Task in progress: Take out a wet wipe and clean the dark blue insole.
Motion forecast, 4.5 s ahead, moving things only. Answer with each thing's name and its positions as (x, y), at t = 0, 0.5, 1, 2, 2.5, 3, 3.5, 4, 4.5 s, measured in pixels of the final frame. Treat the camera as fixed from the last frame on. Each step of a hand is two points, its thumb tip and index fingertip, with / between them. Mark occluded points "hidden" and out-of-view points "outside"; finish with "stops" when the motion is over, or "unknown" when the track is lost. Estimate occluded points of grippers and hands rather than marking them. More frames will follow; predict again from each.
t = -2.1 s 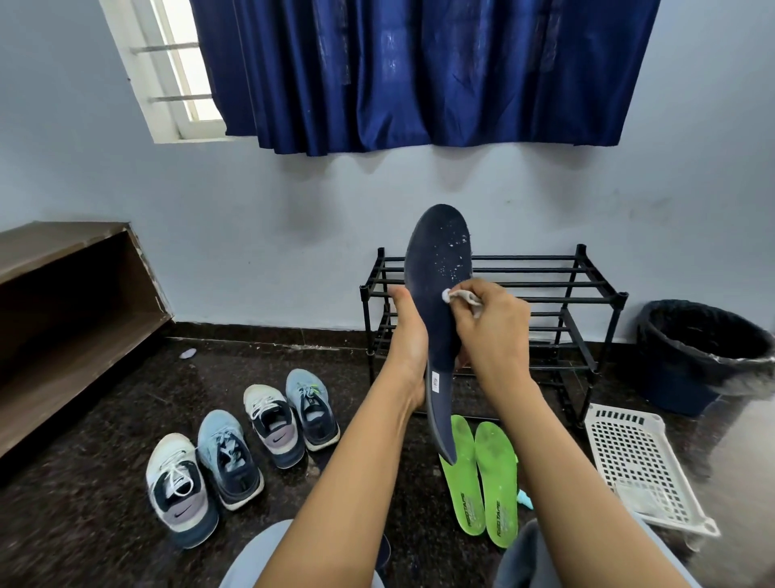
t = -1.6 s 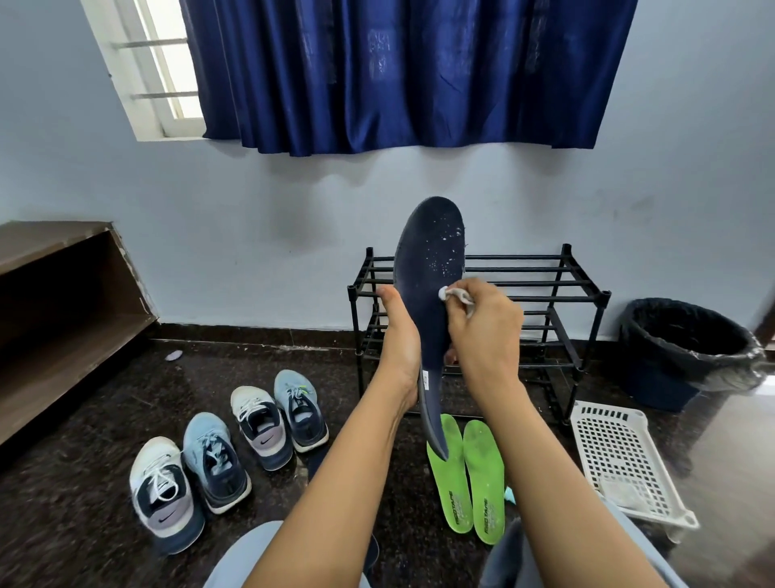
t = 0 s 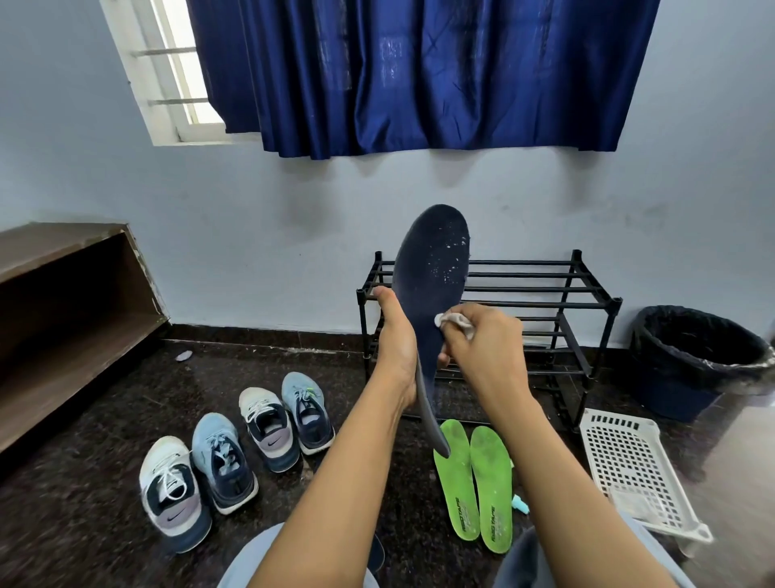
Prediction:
dark blue insole: (427, 325) (437, 326) (432, 329) (428, 346) (427, 351) (424, 355) (423, 347) (420, 361) (428, 356)
white wet wipe: (454, 321) (462, 317) (496, 314) (426, 308) (419, 317) (413, 325) (414, 311) (412, 327) (430, 324)
left hand: (382, 281)/(442, 303) (395, 283)/(454, 307) (389, 272)/(442, 285) (369, 275)/(446, 291) (371, 274)/(452, 298) (372, 273)/(449, 301) (374, 269)/(452, 287) (369, 277)/(441, 298) (385, 277)/(451, 299)
right hand: (453, 318)/(441, 327) (459, 314)/(448, 320) (489, 297)/(507, 295) (436, 313)/(424, 306) (430, 322)/(417, 312) (422, 333)/(408, 322) (428, 320)/(414, 311) (413, 331)/(400, 323) (424, 321)/(410, 315)

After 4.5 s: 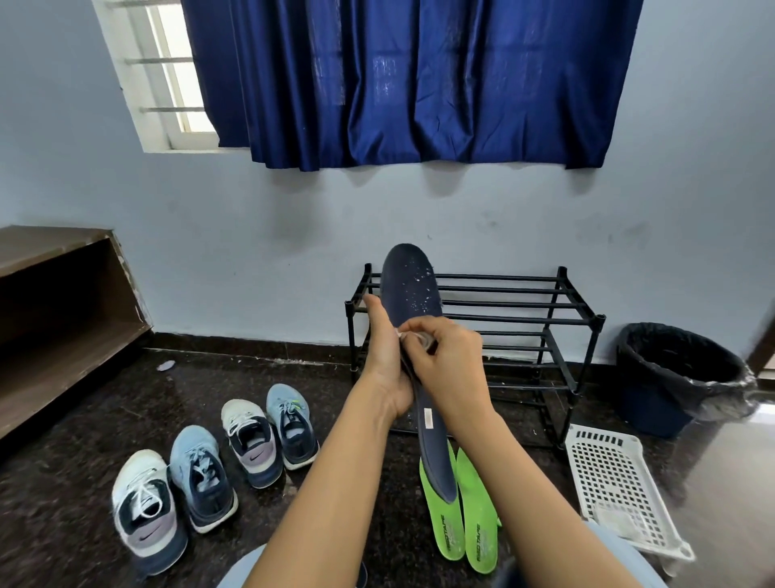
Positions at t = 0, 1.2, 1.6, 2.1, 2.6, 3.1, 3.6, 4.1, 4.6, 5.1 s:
dark blue insole: (414, 371) (409, 376) (414, 375) (414, 373) (412, 369) (422, 371) (418, 374) (427, 376) (436, 382) (430, 383)
white wet wipe: (417, 338) (399, 343) (404, 333) (410, 329) (413, 340) (429, 317) (418, 327) (432, 314) (452, 312) (433, 322)
left hand: (373, 290)/(438, 314) (361, 296)/(428, 315) (360, 296)/(428, 310) (365, 290)/(434, 314) (358, 290)/(437, 313) (367, 292)/(442, 314) (368, 292)/(445, 317) (377, 295)/(450, 316) (386, 295)/(457, 326) (382, 296)/(452, 325)
right hand: (410, 335)/(397, 329) (409, 344)/(394, 337) (415, 336)/(404, 329) (420, 333)/(412, 327) (424, 339)/(414, 333) (441, 321)/(432, 313) (431, 330)/(421, 322) (447, 317)/(437, 310) (464, 316)/(451, 309) (445, 323)/(433, 317)

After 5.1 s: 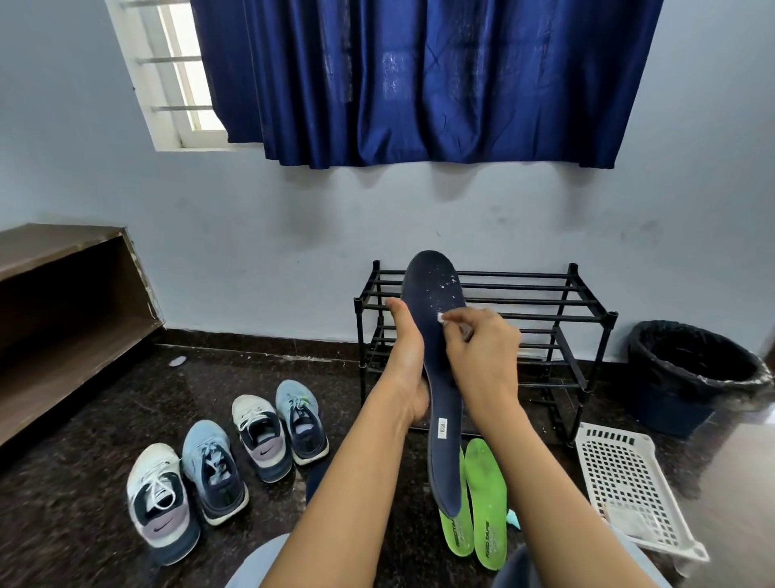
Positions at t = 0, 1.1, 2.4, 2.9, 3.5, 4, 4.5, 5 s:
dark blue insole: (441, 378) (432, 382) (447, 388) (445, 392) (448, 390) stops
white wet wipe: (443, 318) (421, 321) (435, 310) (433, 316) (441, 311) (458, 300) (447, 317) (463, 307)
left hand: (393, 292)/(463, 321) (391, 295)/(458, 321) (423, 306)/(474, 335) (428, 309)/(474, 342) (429, 304)/(477, 337) (437, 306)/(487, 340) (429, 306)/(479, 336) (431, 305)/(483, 343)
right hand: (455, 319)/(444, 313) (435, 327)/(425, 319) (446, 312)/(437, 306) (445, 319)/(435, 313) (452, 315)/(441, 307) (469, 304)/(458, 297) (459, 322)/(449, 311) (474, 309)/(463, 303)

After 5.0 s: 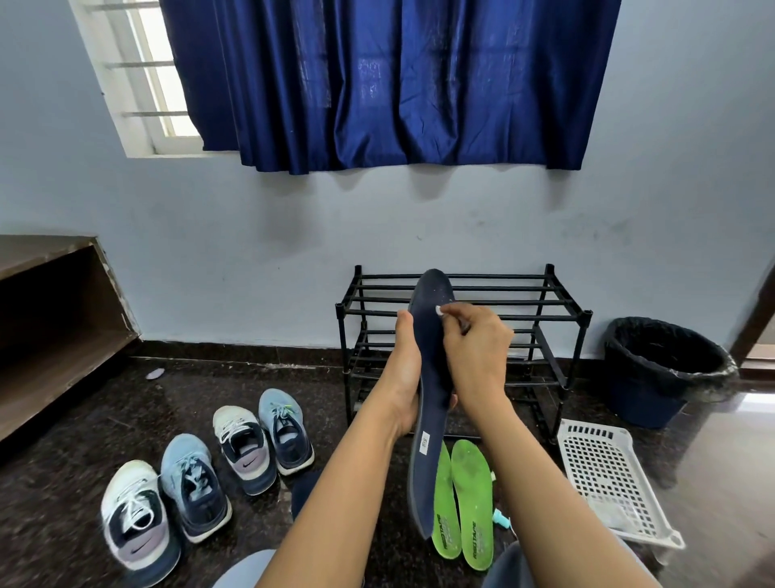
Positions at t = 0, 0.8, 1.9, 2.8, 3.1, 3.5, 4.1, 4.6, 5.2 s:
dark blue insole: (434, 395) (436, 402) (434, 395) (429, 397) (424, 406) (428, 413) (428, 420) (429, 422) (439, 429)
white wet wipe: (441, 310) (437, 304) (414, 319) (426, 310) (425, 311) (436, 316) (433, 321) (437, 317) (457, 312)
left hand: (409, 309)/(461, 345) (411, 315)/(462, 347) (406, 309)/(452, 331) (439, 336)/(449, 317) (436, 345)/(446, 327) (442, 346)/(452, 325) (445, 349)/(452, 310) (444, 352)/(455, 309) (449, 363)/(465, 313)
right hand: (451, 312)/(441, 306) (449, 310)/(441, 302) (424, 322)/(413, 314) (437, 313)/(427, 305) (435, 315)/(427, 306) (429, 314)/(424, 310) (427, 317)/(420, 316) (431, 312)/(424, 311) (450, 304)/(441, 302)

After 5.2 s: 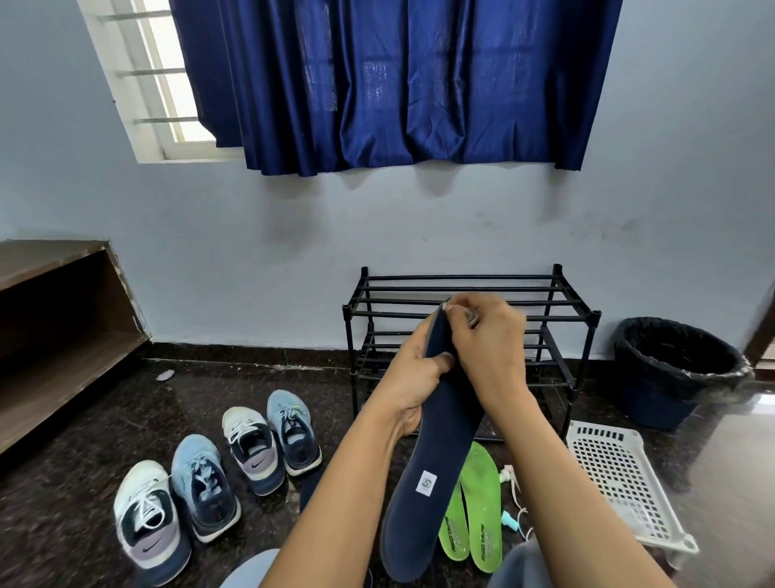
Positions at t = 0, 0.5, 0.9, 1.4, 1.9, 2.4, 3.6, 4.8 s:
dark blue insole: (447, 430) (442, 426) (442, 429) (456, 434) (452, 432) (440, 415) (444, 417) (444, 429)
white wet wipe: (464, 313) (454, 318) (457, 316) (477, 305) (479, 308) (478, 308) (437, 315) (463, 317)
left hand: (457, 364)/(472, 314) (456, 358)/(462, 307) (455, 362)/(466, 312) (461, 373)/(477, 314) (462, 367)/(476, 315) (444, 342)/(453, 314) (438, 342)/(448, 322) (443, 346)/(453, 330)
right hand: (457, 305)/(447, 303) (446, 310)/(437, 310) (449, 308)/(440, 306) (471, 295)/(462, 298) (473, 297)/(463, 300) (472, 302)/(467, 296) (446, 317)/(434, 312) (472, 319)/(459, 315)

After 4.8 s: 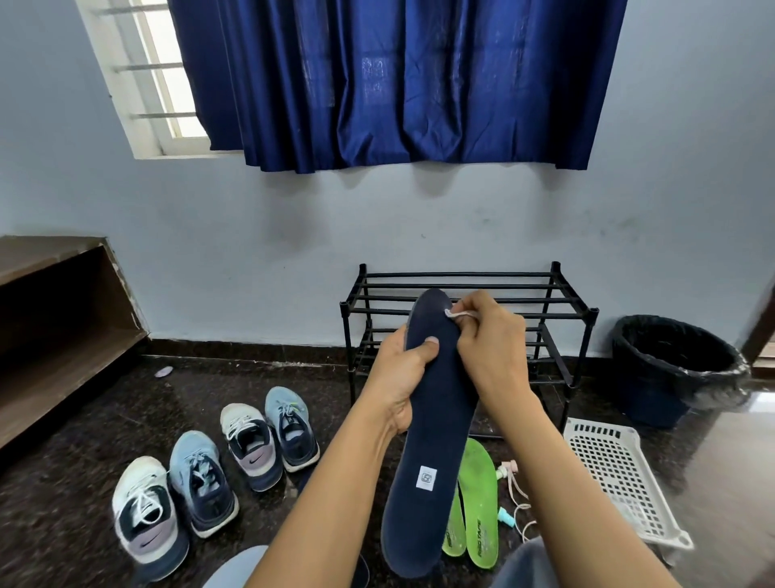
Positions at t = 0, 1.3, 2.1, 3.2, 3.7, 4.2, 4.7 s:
dark blue insole: (438, 426) (446, 418) (447, 421) (450, 421) (454, 431) (441, 427) (441, 427)
white wet wipe: (459, 314) (452, 311) (451, 312) (451, 312) (461, 310) (442, 324) (447, 320)
right hand: (468, 316)/(455, 312) (450, 305)/(451, 314) (448, 306)/(449, 309) (448, 302)/(450, 307) (461, 300)/(460, 302) (440, 316)/(441, 316) (443, 312)/(445, 313)

